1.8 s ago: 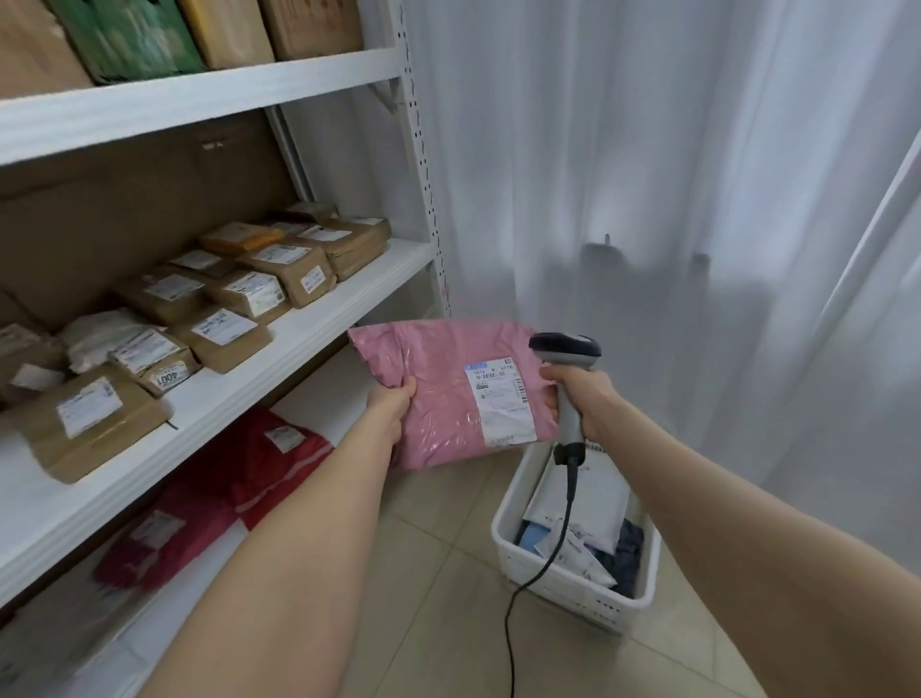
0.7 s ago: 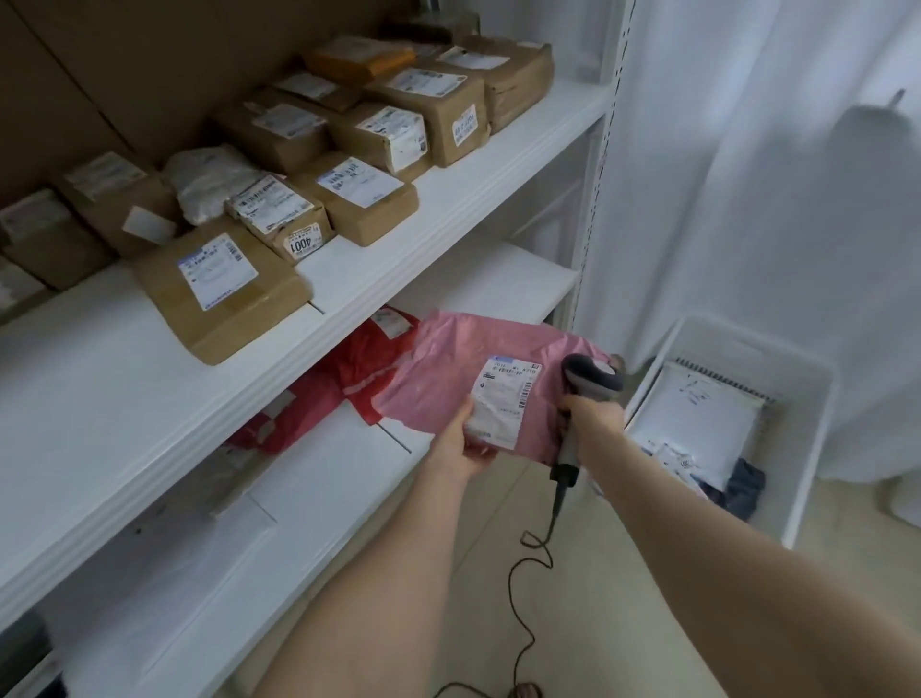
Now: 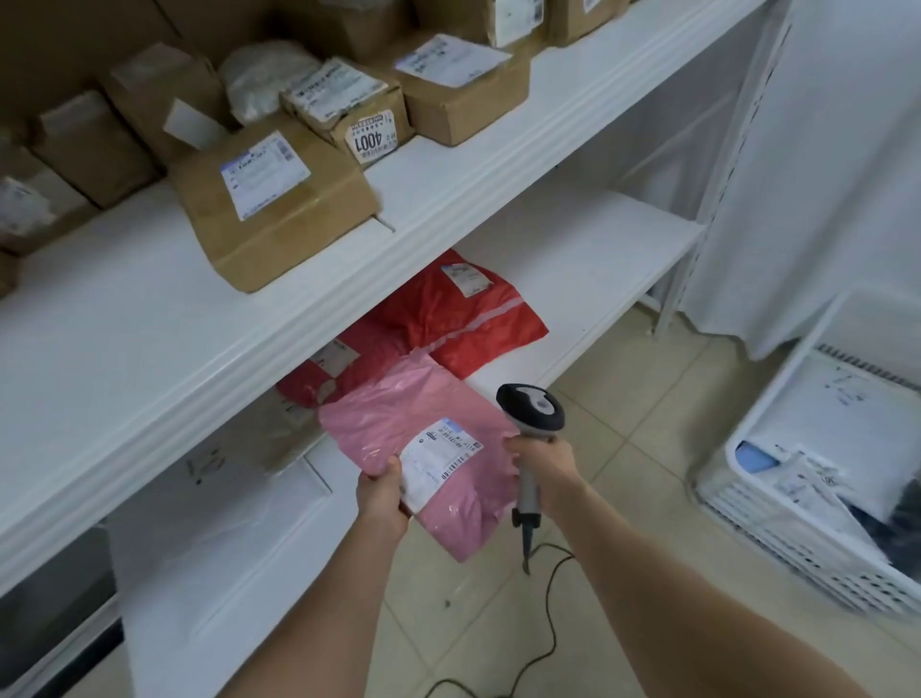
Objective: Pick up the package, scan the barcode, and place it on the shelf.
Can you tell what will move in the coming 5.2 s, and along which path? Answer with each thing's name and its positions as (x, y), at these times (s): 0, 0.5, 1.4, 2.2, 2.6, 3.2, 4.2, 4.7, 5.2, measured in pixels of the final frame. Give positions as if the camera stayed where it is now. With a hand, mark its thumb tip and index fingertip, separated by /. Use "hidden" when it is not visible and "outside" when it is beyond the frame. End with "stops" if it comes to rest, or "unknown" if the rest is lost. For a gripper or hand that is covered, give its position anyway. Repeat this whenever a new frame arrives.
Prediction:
pink plastic mailer: (424, 446) (382, 406) (361, 395) (381, 400) (387, 400) (375, 403) (600, 404) stops
corded barcode scanner: (530, 439) (472, 431) (432, 417) (456, 434) (440, 413) (454, 428) outside outside (900, 496)
left hand: (401, 462)/(399, 462) (390, 427)/(382, 431) (372, 436)/(370, 431) (393, 431)/(373, 403) (366, 393)/(351, 402) (380, 416)/(363, 419) (866, 406)/(834, 378) outside/(914, 407) (833, 488)/(811, 483)
right hand: (501, 451)/(511, 444) (451, 442)/(457, 437) (413, 428)/(416, 418) (433, 439)/(437, 431) (421, 417)/(440, 417) (430, 436)/(437, 427) outside outside (886, 479)/(878, 488)

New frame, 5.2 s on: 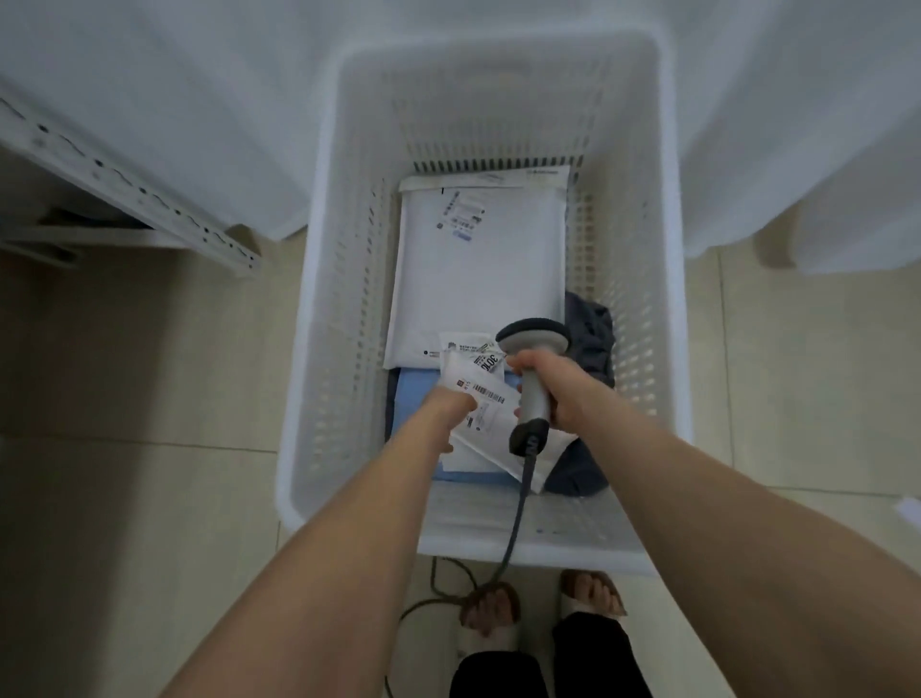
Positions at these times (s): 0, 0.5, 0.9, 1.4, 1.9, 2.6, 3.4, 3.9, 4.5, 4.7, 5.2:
corded barcode scanner: (534, 374) (521, 379) (522, 351) (563, 357) (541, 356) hidden hidden hidden hidden hidden hidden
small white mailer: (494, 414) (494, 404) (496, 359) (503, 360) (495, 348) hidden hidden hidden hidden hidden hidden
left hand: (473, 407)/(458, 405) (488, 398)/(489, 399) (481, 357)/(483, 332) (478, 367)/(464, 369) (508, 376)/(499, 367) outside unknown
right hand: (505, 368)/(513, 374) (498, 376)/(498, 384) (496, 350)/(493, 350) (534, 355)/(543, 360) (520, 352)/(516, 356) unknown

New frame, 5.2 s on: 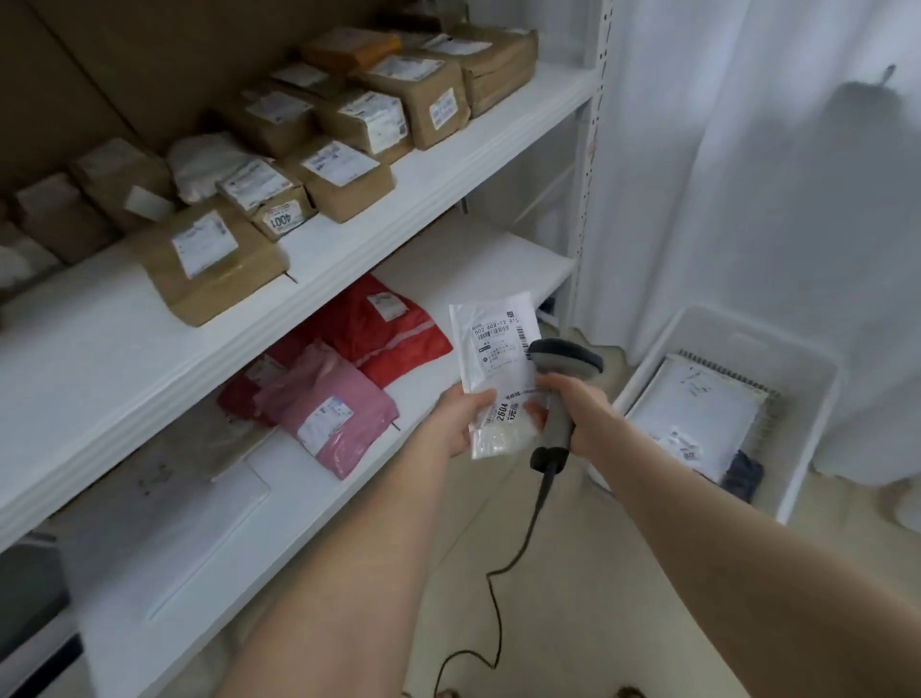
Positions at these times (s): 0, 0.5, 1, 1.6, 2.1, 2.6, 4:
corded barcode scanner: (561, 391) (347, 438) (334, 449) (324, 457) (321, 460) (448, 435) (748, 457)
small white mailer: (498, 374) (268, 445) (257, 476) (271, 474) (264, 475) (250, 451) hidden
left hand: (493, 399)/(492, 391) (294, 482)/(296, 469) (268, 497)/(257, 493) (280, 491)/(278, 480) (274, 465)/(272, 465) (399, 398)/(394, 384) (697, 434)/(680, 425)
right hand: (532, 382)/(536, 388) (325, 441)/(333, 440) (313, 454)/(320, 453) (309, 464)/(313, 461) (303, 463)/(309, 460) (430, 423)/(433, 425) (746, 436)/(729, 447)

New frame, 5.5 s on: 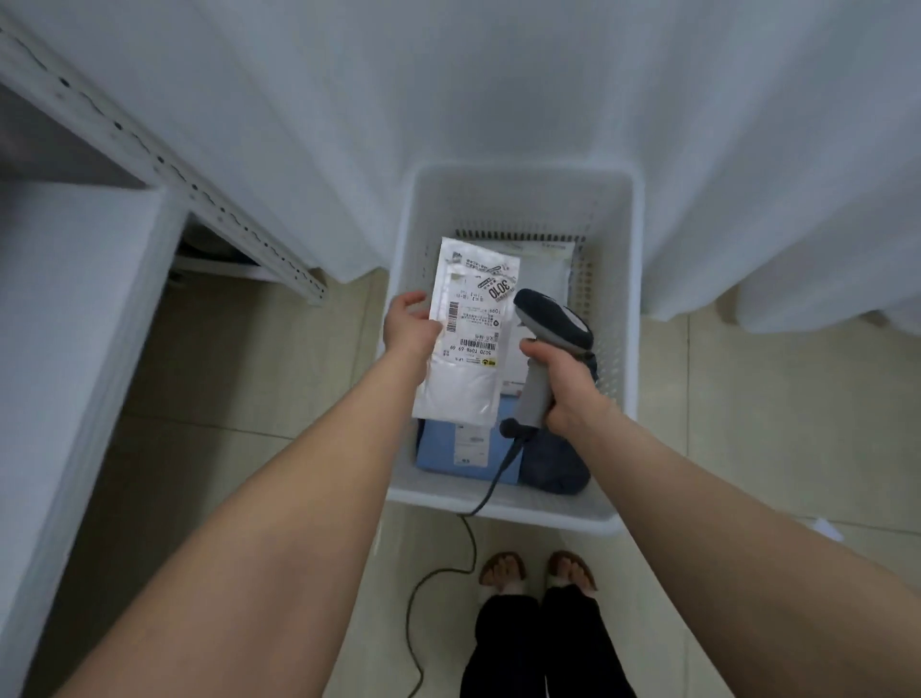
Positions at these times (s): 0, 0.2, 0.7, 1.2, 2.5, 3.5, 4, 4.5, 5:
corded barcode scanner: (544, 357) (546, 315) (633, 258) hidden hidden hidden hidden hidden hidden
small white mailer marked 3010: (468, 331) (441, 282) (284, 289) hidden hidden hidden hidden hidden hidden
left hand: (437, 332)/(426, 299) (401, 287)/(387, 245) (235, 264)/(236, 149) unknown
right hand: (516, 349)/(522, 349) (510, 301)/(512, 305) (463, 194)/(481, 176) unknown

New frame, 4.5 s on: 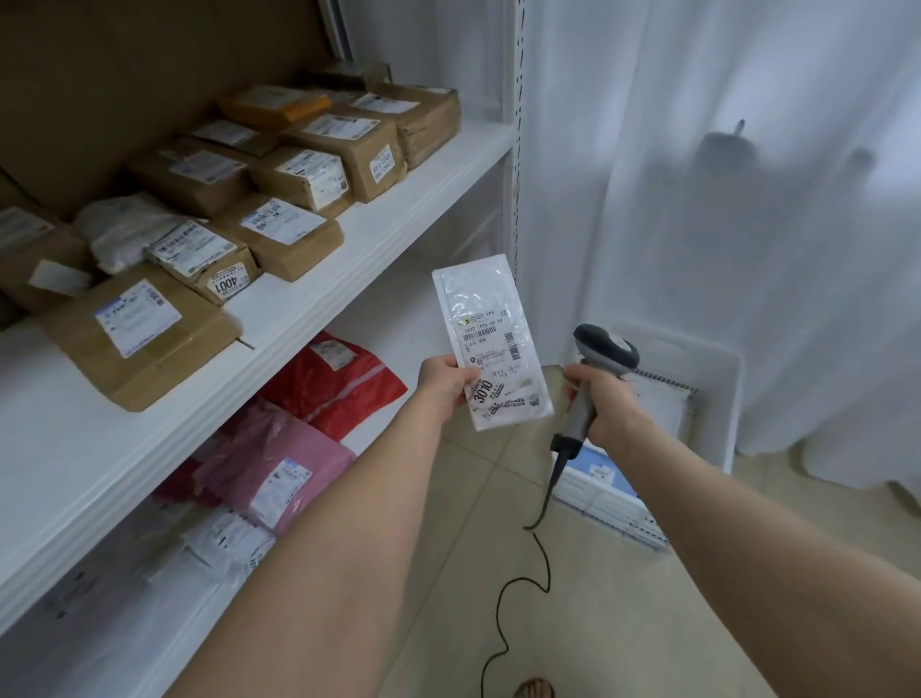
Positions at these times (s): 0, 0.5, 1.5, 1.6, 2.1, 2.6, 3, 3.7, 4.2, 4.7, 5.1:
corded barcode scanner: (593, 380) (540, 473) (266, 604) (261, 600) (251, 587) (259, 580) (262, 583) (369, 546) (668, 458) (727, 407) (704, 401)
small white mailer marked 3010: (492, 343) (458, 421) (228, 599) (211, 608) (209, 596) (213, 585) (212, 586) (183, 575) (183, 575) hidden hidden
left hand: (476, 379)/(476, 370) (442, 478)/(442, 457) (182, 674)/(187, 639) (169, 681)/(175, 642) (184, 654)/(188, 625) (211, 630)/(214, 621) (208, 630)/(207, 626) (309, 518)/(313, 501) (567, 413)/(557, 397) (652, 375)/(643, 368) (653, 389)/(645, 383)
right hand: (562, 372)/(571, 370) (507, 475)/(520, 468) (235, 617)/(252, 606) (229, 610)/(251, 595) (226, 596)/(240, 586) (235, 590)/(246, 580) (240, 592)/(248, 584) (347, 529)/(350, 538) (653, 432)/(644, 441) (716, 386)/(708, 396) (693, 384)/(690, 393)

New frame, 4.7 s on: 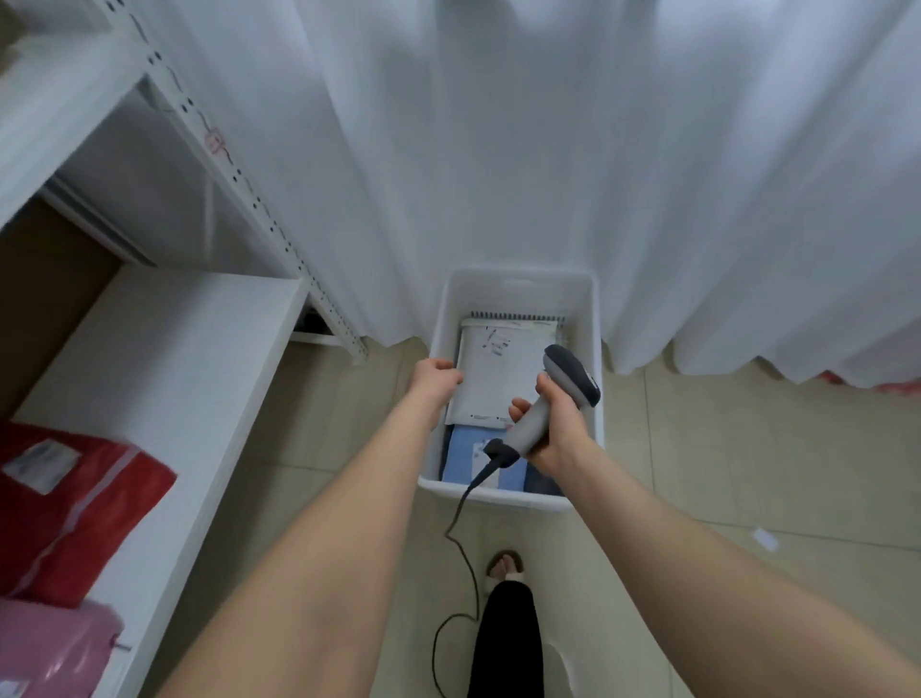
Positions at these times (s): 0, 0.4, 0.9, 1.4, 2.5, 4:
corded barcode scanner: (550, 403) (550, 360) (547, 384) (542, 391) (579, 281) (530, 162)
large white padded envelope: (501, 371) (501, 371) (507, 378) (506, 379) (485, 264) (249, 361)
left hand: (457, 376)/(450, 364) (497, 358)/(488, 350) (487, 378)/(460, 377) (485, 373)/(476, 376) (396, 260)/(414, 242) (229, 238)/(256, 236)
right hand: (530, 377)/(525, 393) (535, 342)/(534, 354) (534, 374)/(542, 385) (531, 380)/(538, 389) (560, 255)/(559, 267) (448, 205)/(484, 190)

